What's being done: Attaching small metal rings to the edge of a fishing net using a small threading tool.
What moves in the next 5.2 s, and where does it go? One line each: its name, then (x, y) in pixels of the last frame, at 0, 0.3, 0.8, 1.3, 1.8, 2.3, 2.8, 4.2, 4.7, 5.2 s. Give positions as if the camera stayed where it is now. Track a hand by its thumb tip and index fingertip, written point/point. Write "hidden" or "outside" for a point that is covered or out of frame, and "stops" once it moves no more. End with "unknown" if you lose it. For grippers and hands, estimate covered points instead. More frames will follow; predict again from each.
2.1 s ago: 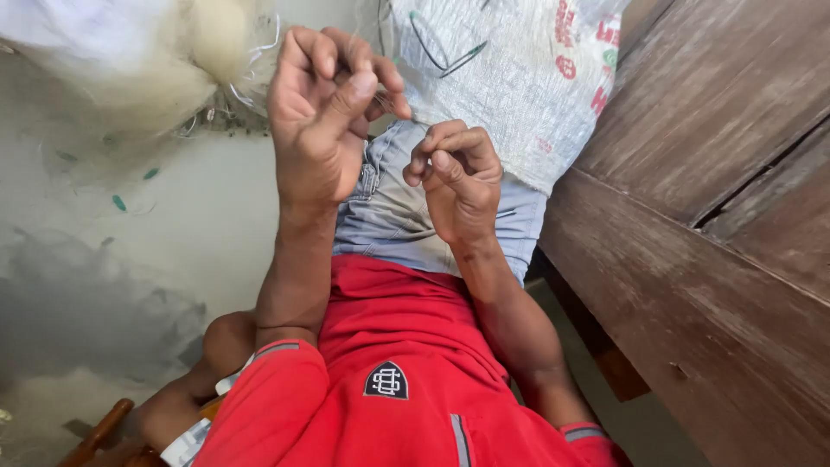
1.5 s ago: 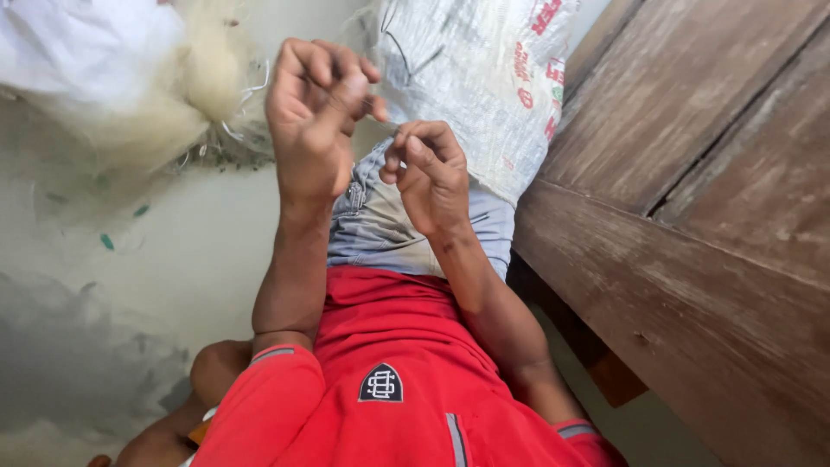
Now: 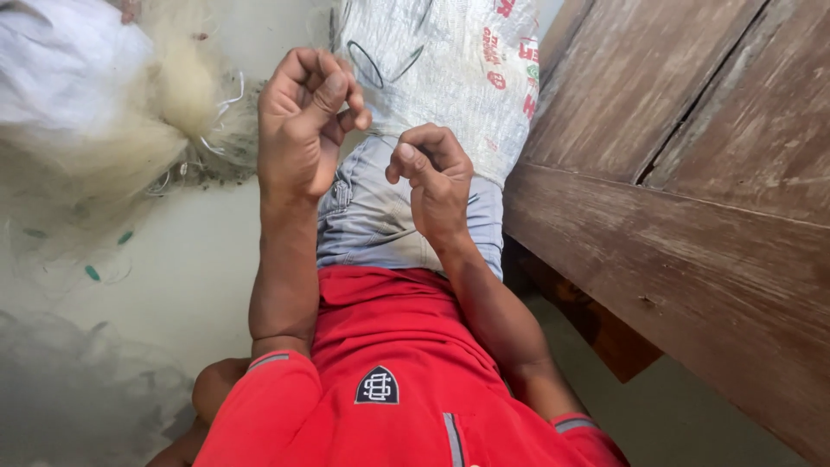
black netting needle: hidden hidden hidden hidden hidden (464, 185) (419, 126) hidden (300, 124) (392, 90)
fishing net with dark edge cord and green floats: (376, 78) (377, 79) (361, 66) (361, 60) (356, 57) (345, 53) (352, 62) (390, 63) (384, 46) (373, 64)
left hand: (346, 77)/(334, 79) (361, 77)/(350, 86) (355, 83)/(339, 79) (359, 68)/(337, 80) (366, 62)/(351, 69) (379, 70)/(355, 78) (378, 76)/(355, 89) (378, 88)/(345, 96) (347, 81)/(327, 81) (357, 97)/(330, 96)
right hand: (403, 147)/(406, 151) (405, 144)/(409, 143) (462, 188)/(460, 182) (449, 224)/(440, 224) (489, 200)/(489, 193) (460, 192)/(462, 188) (398, 117)/(379, 109) (433, 120)/(431, 103) (332, 129)/(294, 109) (394, 100)/(393, 81)

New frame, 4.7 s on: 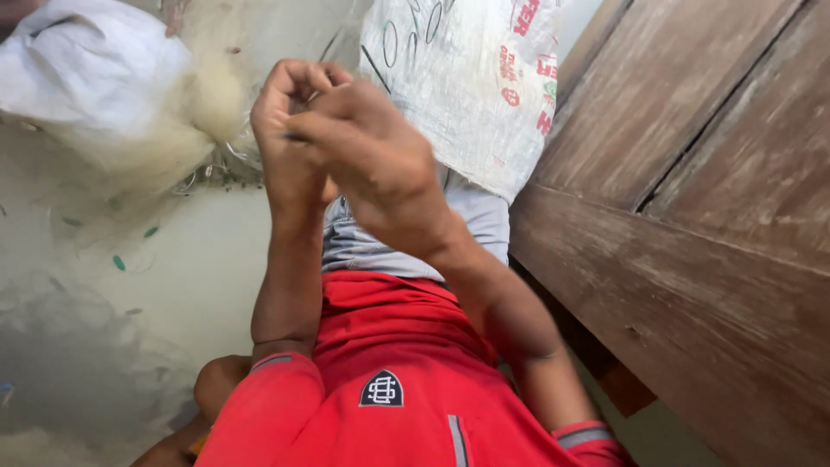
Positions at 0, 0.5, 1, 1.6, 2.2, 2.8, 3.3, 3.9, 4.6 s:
black netting needle: (294, 135) (381, 108) (387, 116) (385, 116) (400, 116) (435, 139) (504, 159) (486, 161) (476, 181)
fishing net with dark edge cord and green floats: (379, 67) (366, 83) (370, 83) (369, 84) (371, 78) (363, 79) (375, 80) (377, 83) (368, 79)
left hand: (342, 98)/(324, 96) (349, 113)/(325, 111) (365, 119)/(330, 108) (364, 109)/(332, 106) (366, 107)/(334, 102) (354, 104)/(323, 103) (373, 117)/(339, 110) (381, 125)/(351, 111) (374, 120)/(342, 107)
right hand: (325, 141)/(289, 121) (382, 117)/(383, 100) (387, 124)/(390, 110) (386, 121)/(389, 113) (393, 113)/(391, 104) (425, 140)/(423, 124) (525, 151)/(525, 131) (460, 146)/(457, 131) (448, 166)/(449, 167)

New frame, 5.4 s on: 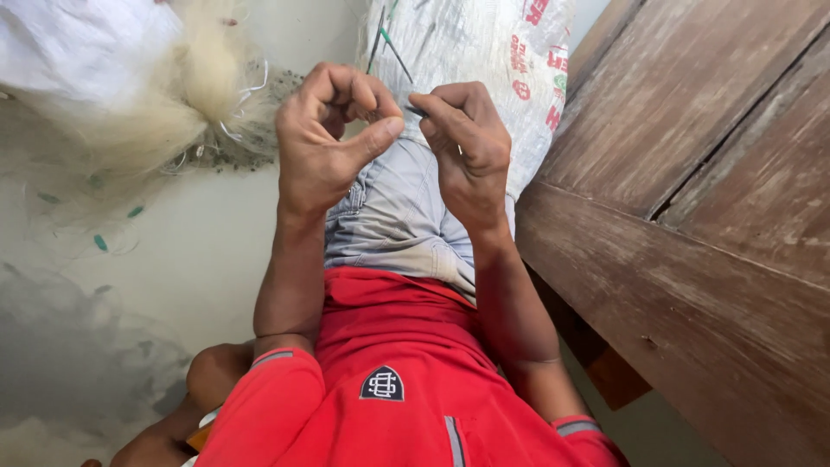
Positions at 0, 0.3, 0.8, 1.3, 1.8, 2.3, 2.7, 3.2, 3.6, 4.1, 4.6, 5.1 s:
black netting needle: (419, 113) (421, 116) (391, 150) (402, 139) (412, 129) (420, 134) (429, 118) (401, 134) (412, 123) (435, 93) (433, 134) (432, 166)
fishing net with dark edge cord and green floats: (392, 65) (401, 72) (400, 53) (396, 55) (387, 62) (385, 62) (388, 58) (388, 58) (386, 58) (368, 56) stops
left hand: (402, 121)/(365, 108) (410, 121)/(371, 107) (400, 99)/(371, 82) (394, 109)/(360, 90) (388, 105)/(353, 90) (390, 106)/(353, 87) (379, 90)/(346, 85) (387, 91)/(351, 91) (382, 95)/(346, 90) (370, 89)/(333, 91) stops
right hand: (427, 118)/(414, 96) (433, 118)/(432, 81) (397, 163)/(416, 184) (404, 155)/(426, 125) (417, 138)/(439, 95) (428, 148)/(428, 112) (427, 127)/(426, 90) (402, 146)/(400, 91) (412, 132)/(416, 91) (427, 104)/(420, 66) (474, 117)/(478, 102) (402, 156)/(395, 148)

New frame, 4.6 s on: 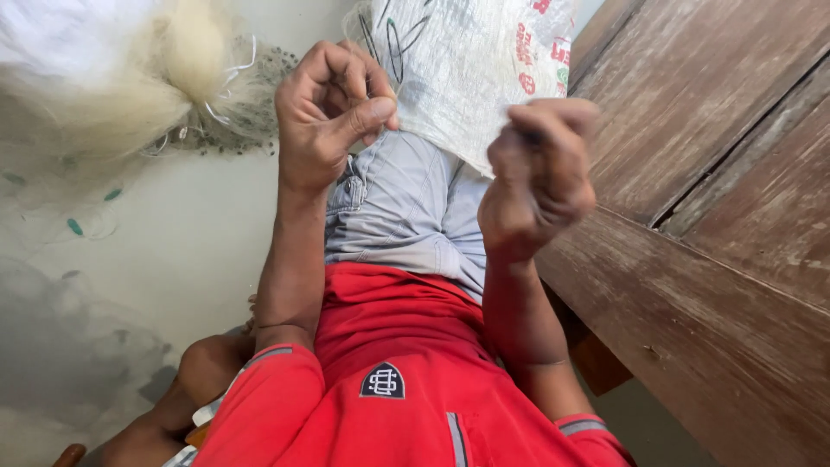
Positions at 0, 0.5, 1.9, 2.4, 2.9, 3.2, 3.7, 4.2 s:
black netting needle: (458, 146) (451, 175) (510, 150) (502, 118) (531, 80) (523, 97) (473, 220) (490, 39)
fishing net with dark edge cord and green floats: (392, 62) (395, 63) (371, 51) (357, 57) (374, 62) (375, 58) (404, 47) (368, 23)
left hand: (392, 97)/(355, 99) (395, 99)/(355, 101) (375, 98)/(341, 97) (335, 83)/(317, 84) (359, 95)/(334, 96) (358, 90)/(330, 88) (405, 112)/(371, 99) (351, 52)/(331, 53)
right hand: (507, 135)/(514, 121) (421, 165)/(413, 155) (485, 162)/(476, 162) (480, 128)/(477, 137) (506, 91)/(500, 97) (497, 109)/(498, 114) (432, 204)/(425, 203) (480, 56)/(466, 9)

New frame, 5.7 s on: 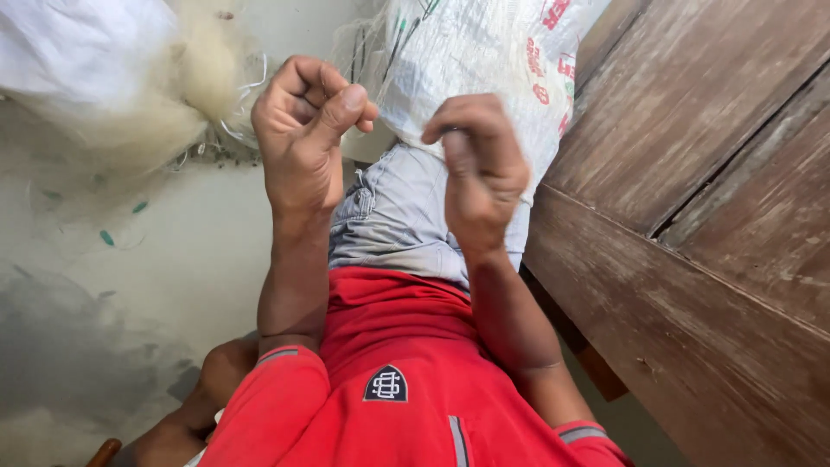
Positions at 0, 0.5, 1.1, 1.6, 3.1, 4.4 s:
black netting needle: hidden (393, 109) (402, 113) hidden (479, 163) (447, 266)
fishing net with dark edge cord and green floats: (376, 67) (385, 57) (391, 64) (402, 57) (364, 72) (385, 147)
left hand: (362, 90)/(342, 91) (365, 98)/(346, 98) (379, 101)/(358, 102) (386, 95)/(368, 101) (362, 118)/(329, 117) (377, 182)/(346, 183)
right hand: (452, 131)/(441, 126) (404, 112)/(393, 101) (415, 115)/(408, 99) (399, 102)/(404, 84) (445, 156)/(442, 157) (419, 252)/(415, 258)

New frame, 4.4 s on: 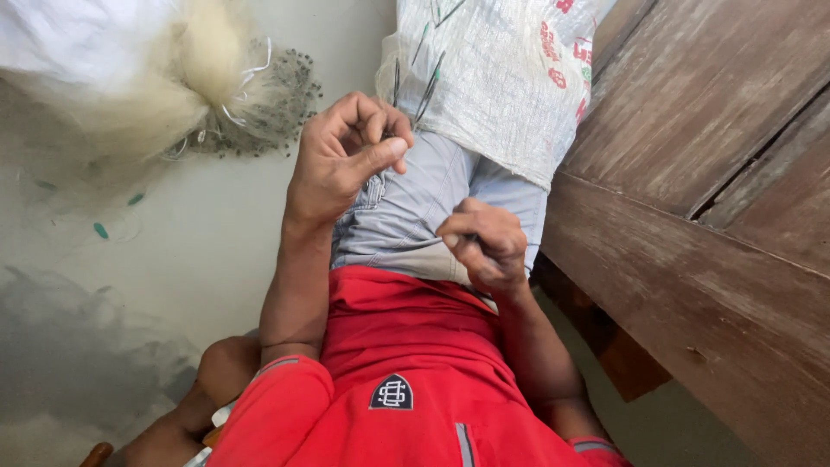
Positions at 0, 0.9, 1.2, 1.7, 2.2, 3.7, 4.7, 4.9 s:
black netting needle: (477, 241) (461, 112) (455, 114) (441, 122) (473, 129) (470, 119) (452, 117) (451, 121)
fishing net with dark edge cord and green floats: (415, 101) (411, 69) (408, 67) (397, 65) (407, 68) (440, 67) (423, 72) (421, 70)
left hand: (404, 142)/(370, 143) (364, 80)/(363, 88) (371, 86)/(352, 92) (377, 110)/(356, 108) (394, 136)/(370, 143) (432, 142)/(420, 148) (424, 146)/(402, 147) (421, 145)/(396, 145)
right hand: (447, 225)/(441, 233) (436, 113)/(432, 116) (432, 118)/(429, 121) (420, 130)/(415, 125) (480, 134)/(466, 100) (488, 111)/(463, 114) (481, 99)/(464, 107) (473, 105)/(462, 110)

